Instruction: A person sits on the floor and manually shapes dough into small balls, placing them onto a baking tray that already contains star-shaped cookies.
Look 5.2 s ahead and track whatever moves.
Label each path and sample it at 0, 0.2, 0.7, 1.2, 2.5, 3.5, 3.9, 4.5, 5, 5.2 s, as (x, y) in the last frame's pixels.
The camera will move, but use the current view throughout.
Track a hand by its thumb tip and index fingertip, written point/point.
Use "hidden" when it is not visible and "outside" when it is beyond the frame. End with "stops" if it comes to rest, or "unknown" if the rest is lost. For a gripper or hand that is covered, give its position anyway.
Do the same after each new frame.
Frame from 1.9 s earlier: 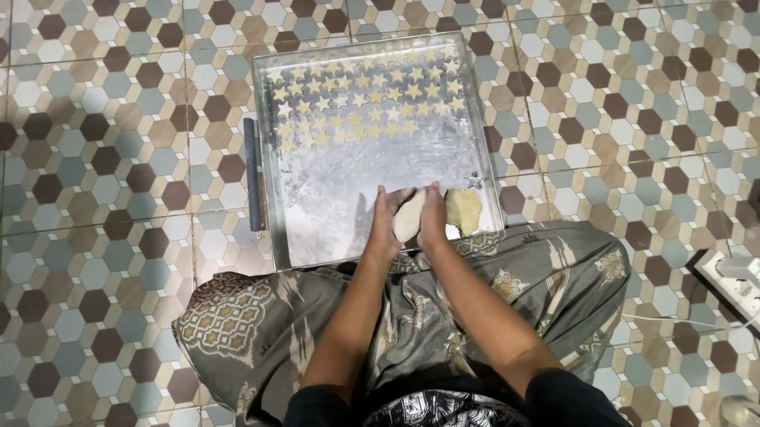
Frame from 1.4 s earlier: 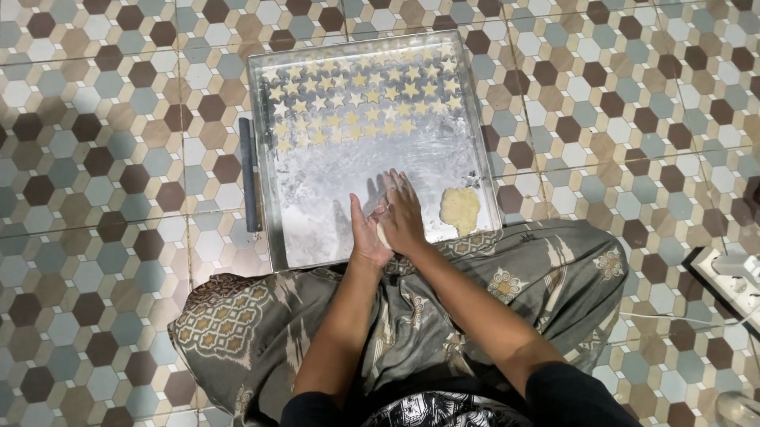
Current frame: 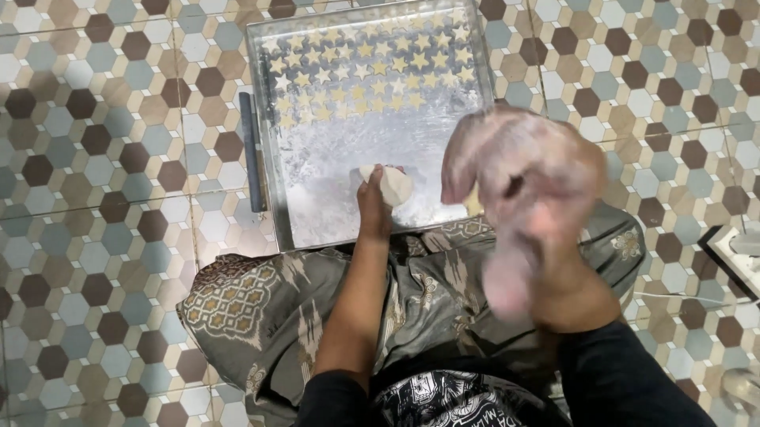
pale floured dough piece: (393, 185) (392, 186) (399, 186) (400, 184) (399, 177) (417, 193) (416, 185) (415, 173) (395, 179) (391, 179)
left hand: (378, 171)/(391, 167) (376, 168)/(383, 166) (382, 167)/(391, 165) (383, 160)/(384, 166) (375, 158)/(392, 168) (401, 157)/(409, 153) (391, 163)/(408, 166) (410, 163)/(406, 154) (371, 158)/(391, 162) (379, 152)/(385, 170)
right hand: (490, 189)/(492, 203) (505, 265)/(459, 254) (399, 213)/(405, 195) (410, 172)/(416, 158) (418, 163)/(414, 170) (422, 162)/(415, 177) (401, 163)/(398, 174) (401, 170)/(403, 172) (384, 188)/(398, 174) (387, 189)/(392, 172)

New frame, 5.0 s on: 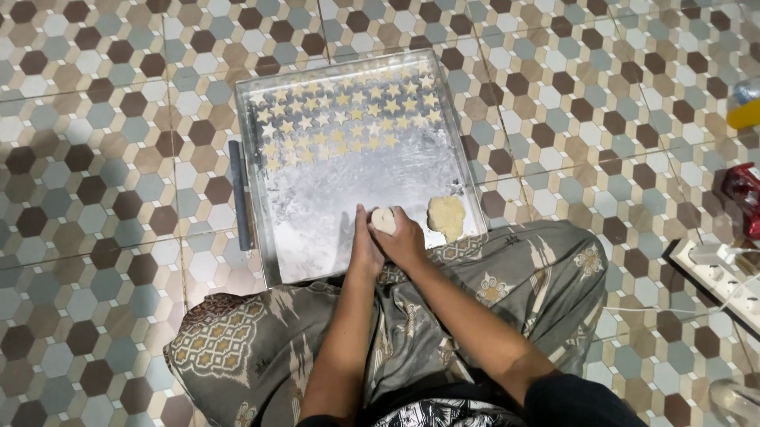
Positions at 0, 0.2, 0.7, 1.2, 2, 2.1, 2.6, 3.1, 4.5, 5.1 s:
pale floured dough piece: (382, 221) (377, 221) (379, 226) (386, 218) (378, 224) (366, 232) (368, 230) (382, 223) (383, 241) (384, 237)
left hand: (358, 201)/(377, 205) (365, 196)/(373, 213) (360, 199)/(376, 216) (367, 202)/(379, 217) (467, 250)/(461, 247) (522, 294)/(503, 296) (594, 364)/(560, 370) (589, 388)/(559, 378) (362, 220)/(387, 227) (385, 215)/(390, 223)
right hand: (372, 230)/(385, 216) (374, 230)/(378, 213) (367, 222)/(373, 221) (374, 211)/(381, 220) (360, 224)/(369, 227) (356, 242)/(361, 241) (363, 237)/(361, 228) (377, 223)/(375, 216) (375, 234)/(387, 245) (377, 238)/(379, 207)

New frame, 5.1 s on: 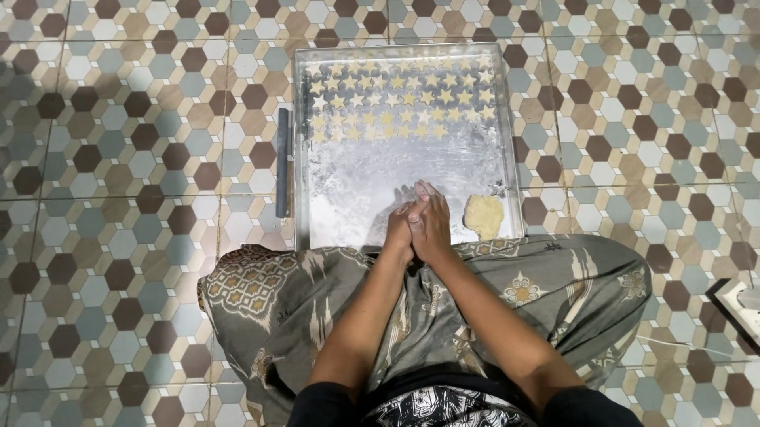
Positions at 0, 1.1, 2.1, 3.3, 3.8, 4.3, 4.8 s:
pale floured dough piece: (414, 215) (410, 209) (410, 213) (409, 212) (411, 212) (414, 213) (411, 199)
left hand: (418, 194)/(421, 204) (399, 186)/(423, 202) (393, 185)/(424, 192) (409, 188)/(411, 191) (410, 190)/(412, 196) (418, 190)/(417, 193) (411, 198)/(420, 193)
right hand: (410, 211)/(414, 183) (407, 203)/(413, 204) (395, 212)/(404, 211) (416, 197)/(412, 198) (413, 198)/(409, 196) stops

